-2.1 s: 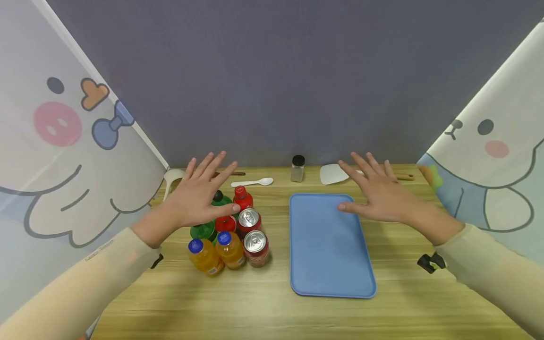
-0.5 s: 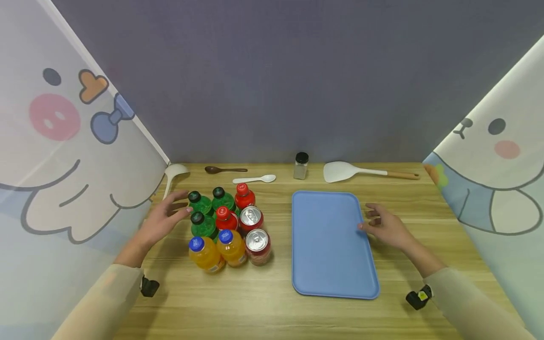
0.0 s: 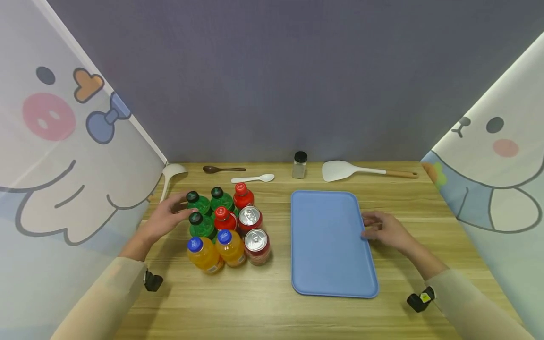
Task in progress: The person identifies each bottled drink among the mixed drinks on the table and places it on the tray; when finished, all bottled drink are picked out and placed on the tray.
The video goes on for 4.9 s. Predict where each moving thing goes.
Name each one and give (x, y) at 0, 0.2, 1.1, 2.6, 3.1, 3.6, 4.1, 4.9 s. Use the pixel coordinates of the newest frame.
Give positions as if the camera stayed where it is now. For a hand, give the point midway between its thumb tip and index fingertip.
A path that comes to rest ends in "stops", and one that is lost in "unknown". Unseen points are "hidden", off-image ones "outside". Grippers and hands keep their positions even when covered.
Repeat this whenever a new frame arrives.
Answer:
green soda bottle with black cap: (200, 204) (199, 204) (197, 203) (223, 155) (281, 154) (323, 160) (346, 179) (353, 192)
left hand: (190, 203) (193, 207) (191, 207) (216, 144) (283, 140) (328, 145) (354, 168) (362, 183)

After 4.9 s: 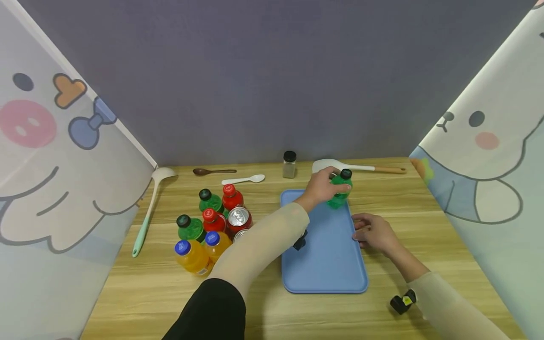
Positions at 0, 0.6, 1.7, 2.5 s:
right hand: (356, 230) (358, 235) (359, 242) unknown

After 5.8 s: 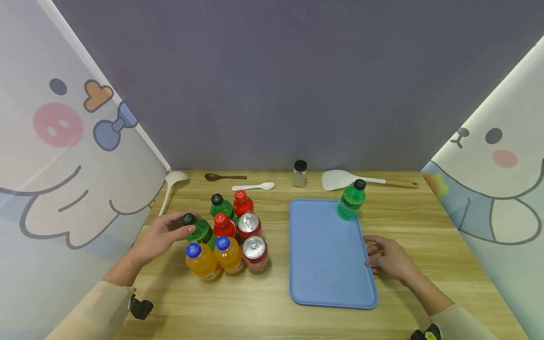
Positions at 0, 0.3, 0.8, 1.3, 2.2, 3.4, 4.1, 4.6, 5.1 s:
green soda bottle with black cap: (200, 230) (195, 226) (190, 215) (187, 191) (273, 170) (323, 190) (330, 197) stops
left hand: (191, 226) (184, 219) (175, 203) (174, 176) (272, 149) (332, 176) (340, 185) (341, 185) (336, 180)

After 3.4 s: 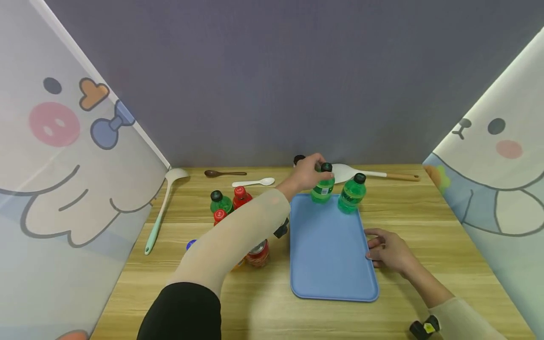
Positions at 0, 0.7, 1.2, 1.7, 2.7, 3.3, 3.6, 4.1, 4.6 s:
green soda bottle with black cap: (323, 185) (330, 193) stops
left hand: (331, 171) (340, 180) (340, 180) (336, 175) (282, 177) (218, 195) (194, 214) (184, 242) (192, 255)

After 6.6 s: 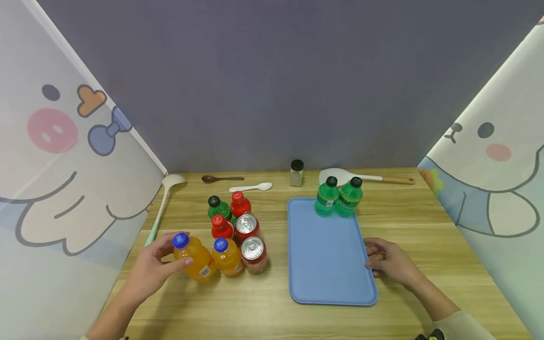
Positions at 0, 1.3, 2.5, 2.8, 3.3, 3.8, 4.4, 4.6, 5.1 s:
orange drink bottle with blue cap: (195, 258) (201, 209) (270, 169) (290, 172) (303, 184) (305, 194) stops
left hand: (184, 251) (193, 199) (271, 154) (293, 156) (308, 172) (312, 182) (311, 187) stops

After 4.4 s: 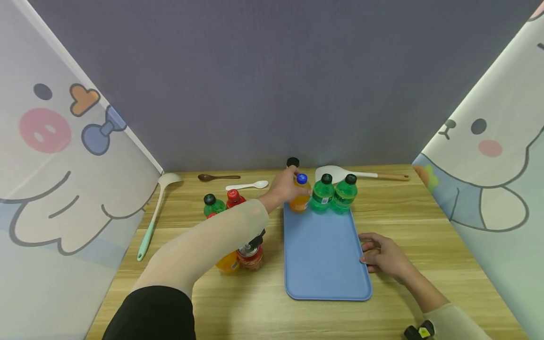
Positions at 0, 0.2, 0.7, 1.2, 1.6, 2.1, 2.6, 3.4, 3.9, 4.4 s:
left hand: (306, 184) (305, 184) (305, 184) (296, 180) (276, 167) (225, 171) (205, 195) (208, 206) stops

